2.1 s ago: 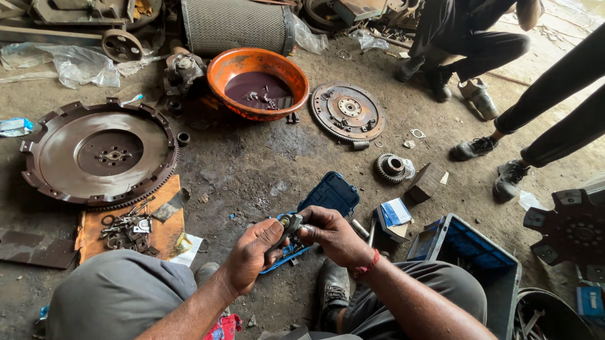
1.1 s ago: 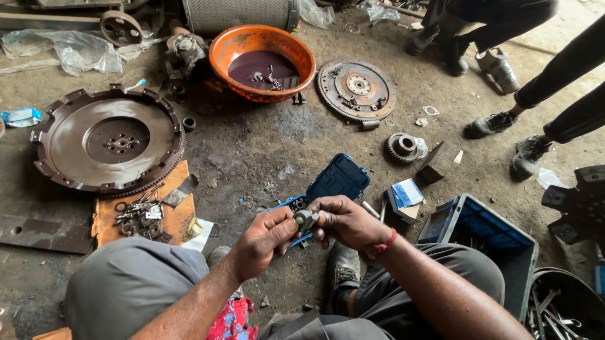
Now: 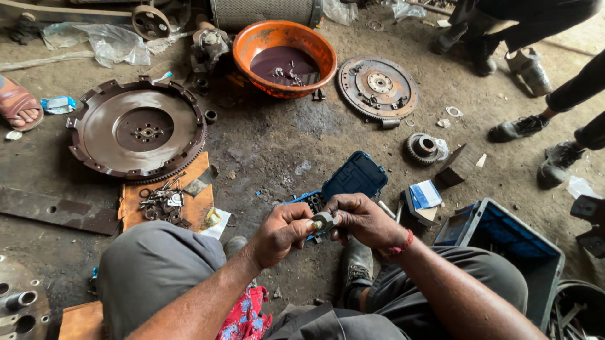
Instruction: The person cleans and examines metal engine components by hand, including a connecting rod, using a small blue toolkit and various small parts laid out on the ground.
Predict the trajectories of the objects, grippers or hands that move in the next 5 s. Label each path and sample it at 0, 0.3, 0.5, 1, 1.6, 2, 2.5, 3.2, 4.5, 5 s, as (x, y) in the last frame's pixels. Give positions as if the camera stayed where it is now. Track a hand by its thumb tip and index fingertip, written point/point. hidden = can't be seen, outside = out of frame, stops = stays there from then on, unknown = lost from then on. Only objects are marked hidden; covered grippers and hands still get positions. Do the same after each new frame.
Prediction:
grey metal lever arm: (321, 222) (328, 224) (329, 223) (313, 212) (320, 213) (317, 220) (315, 209) (293, 209) hidden hidden
short steel pivot pin: (317, 225) (320, 229) (320, 230) (318, 208) (322, 214) hidden hidden hidden hidden hidden
left hand: (312, 224)/(309, 234) (313, 230)/(307, 237) (314, 229)/(306, 233) (310, 221)/(300, 219) (315, 225)/(303, 216) (318, 238)/(308, 219) (310, 214)/(307, 187) (263, 154)/(258, 138) (277, 154)/(274, 143) (275, 152)/(272, 147)
right hand: (335, 217)/(327, 223) (335, 222)/(325, 227) (333, 217)/(317, 211) (353, 238)/(315, 233) (363, 203)/(348, 186) (332, 226)/(322, 203) (343, 219)/(337, 207) (311, 225)/(316, 219) (305, 229)/(307, 222) (307, 229)/(307, 224)

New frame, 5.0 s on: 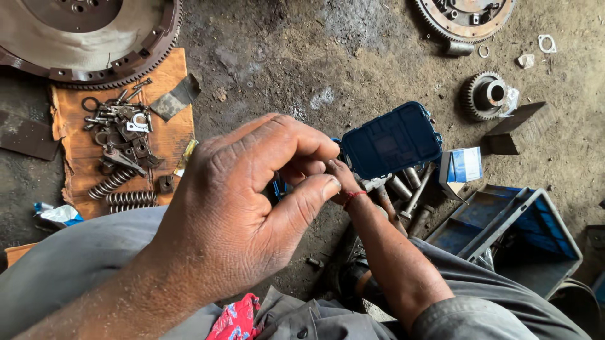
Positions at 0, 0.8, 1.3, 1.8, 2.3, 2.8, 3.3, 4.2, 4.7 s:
left hand: (332, 178)/(325, 157) (306, 160)/(293, 141) (275, 140)/(259, 116) (276, 145)/(259, 124) (251, 124)/(228, 107) (253, 120)/(225, 117) (278, 135)/(256, 127) (297, 131)/(275, 122) (283, 132)/(253, 127)
right hand: (315, 175)/(315, 167) (325, 168)/(325, 163) (321, 167)/(325, 163) (324, 175)/(331, 177) (316, 169)/(311, 172) (314, 136)/(318, 159) (340, 173)/(341, 156) (329, 158)/(340, 164) (345, 160)/(348, 156)

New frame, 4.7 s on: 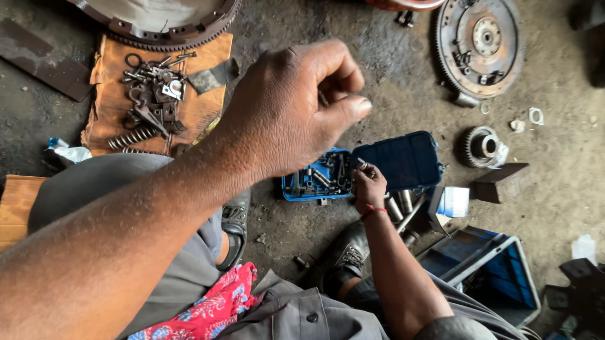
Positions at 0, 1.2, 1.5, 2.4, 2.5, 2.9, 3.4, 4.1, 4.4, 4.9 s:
grey metal lever arm: hidden (228, 23) outside (527, 306) (532, 316) (495, 279) (442, 254) (420, 244) (416, 235) (422, 249)
left hand: (361, 106)/(340, 97) (199, 5)/outside outside (532, 317)/(544, 288) (534, 327)/(550, 300) (495, 291)/(512, 267) (451, 254)/(453, 244) (439, 251)/(412, 244) (439, 244)/(406, 236) (438, 257)/(402, 248)
right hand: (354, 167)/(357, 164) (256, 143)/(259, 140) (257, 140)/(260, 138) outside outside outside/(496, 325) (461, 335)/(447, 299) outside/(460, 292) (419, 307)/(454, 263) (428, 324)/(434, 285)

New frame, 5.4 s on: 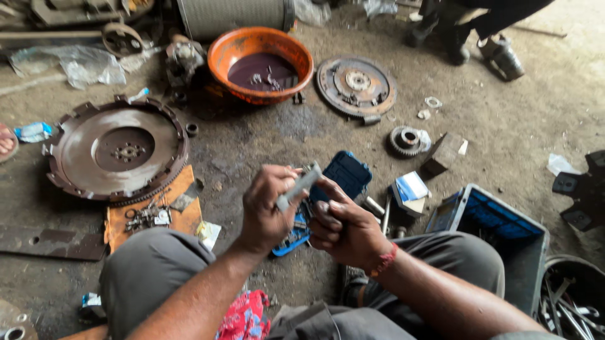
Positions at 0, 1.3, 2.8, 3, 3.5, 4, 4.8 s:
grey metal lever arm: (299, 187) (304, 193) (324, 190) (306, 193) (315, 188) (311, 184) (320, 178)
short steel pivot pin: (324, 209) (341, 189) hidden hidden (338, 196) (328, 196) hidden
left hand: (308, 191)/(292, 186) (296, 189)/(301, 183) (319, 188)/(324, 186) (305, 196)/(308, 199) (314, 205)/(312, 185) (302, 202)/(302, 195) (312, 206)/(314, 194)
right hand: (337, 207)/(315, 182) (342, 189)/(340, 179) (351, 205)/(342, 202) (332, 205)/(322, 203) (343, 197)/(341, 194) (341, 201)/(338, 193) (339, 202)/(332, 192)

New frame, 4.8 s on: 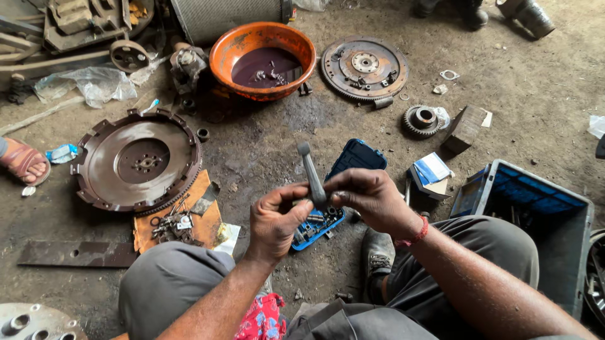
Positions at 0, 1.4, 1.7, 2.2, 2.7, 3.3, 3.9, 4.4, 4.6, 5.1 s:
grey metal lever arm: (313, 176) (283, 188) (281, 188) (288, 182) (297, 193) (293, 191) (287, 192) (288, 193) (294, 192) (312, 209)
left hand: (308, 205)/(309, 193) (297, 185)/(286, 180) (300, 185)/(285, 179) (301, 189)/(297, 181) (298, 197)/(300, 183) (295, 193)/(289, 184) (291, 194)/(285, 184) (295, 198)/(286, 185) (300, 197)/(292, 184) (311, 219)/(311, 199)
right hand: (335, 199)/(327, 188) (334, 187)/(310, 189) (344, 185)/(319, 198) (325, 216)/(312, 193) (343, 228)/(308, 171) (307, 227)/(321, 157) (311, 216)/(310, 179) (311, 204)/(314, 190) (322, 201)/(325, 191) (334, 224)/(341, 223)

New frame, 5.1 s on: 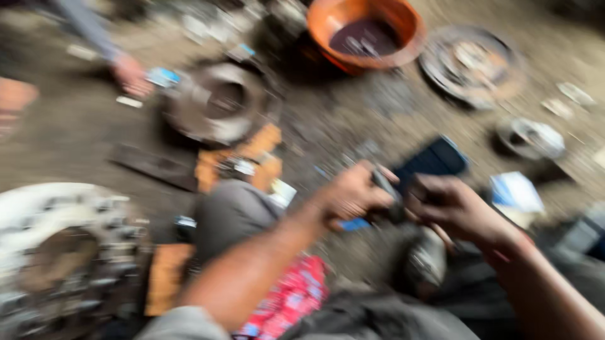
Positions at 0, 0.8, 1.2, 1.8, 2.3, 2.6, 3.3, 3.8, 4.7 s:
grey metal lever arm: (388, 192) (343, 148) (348, 154) hidden hidden hidden hidden (371, 155) hidden
grey metal lever arm: hidden hidden hidden hidden hidden hidden hidden (356, 116) (378, 172)
left hand: (388, 201)/(389, 181) (354, 153)/(339, 137) (323, 123)/(299, 105) (295, 106)/(287, 96) (301, 110)/(298, 102) (300, 110)/(299, 102) (305, 111)/(301, 104) (360, 131)/(358, 117) (373, 184)/(372, 175)
right hand: (412, 213)/(420, 214) (356, 160)/(352, 142) (348, 163)/(358, 156) (345, 201)/(354, 198) (345, 196)/(351, 191) (346, 195)/(350, 189) (351, 172)/(353, 162) (355, 121)/(368, 109) (394, 170)/(388, 169)

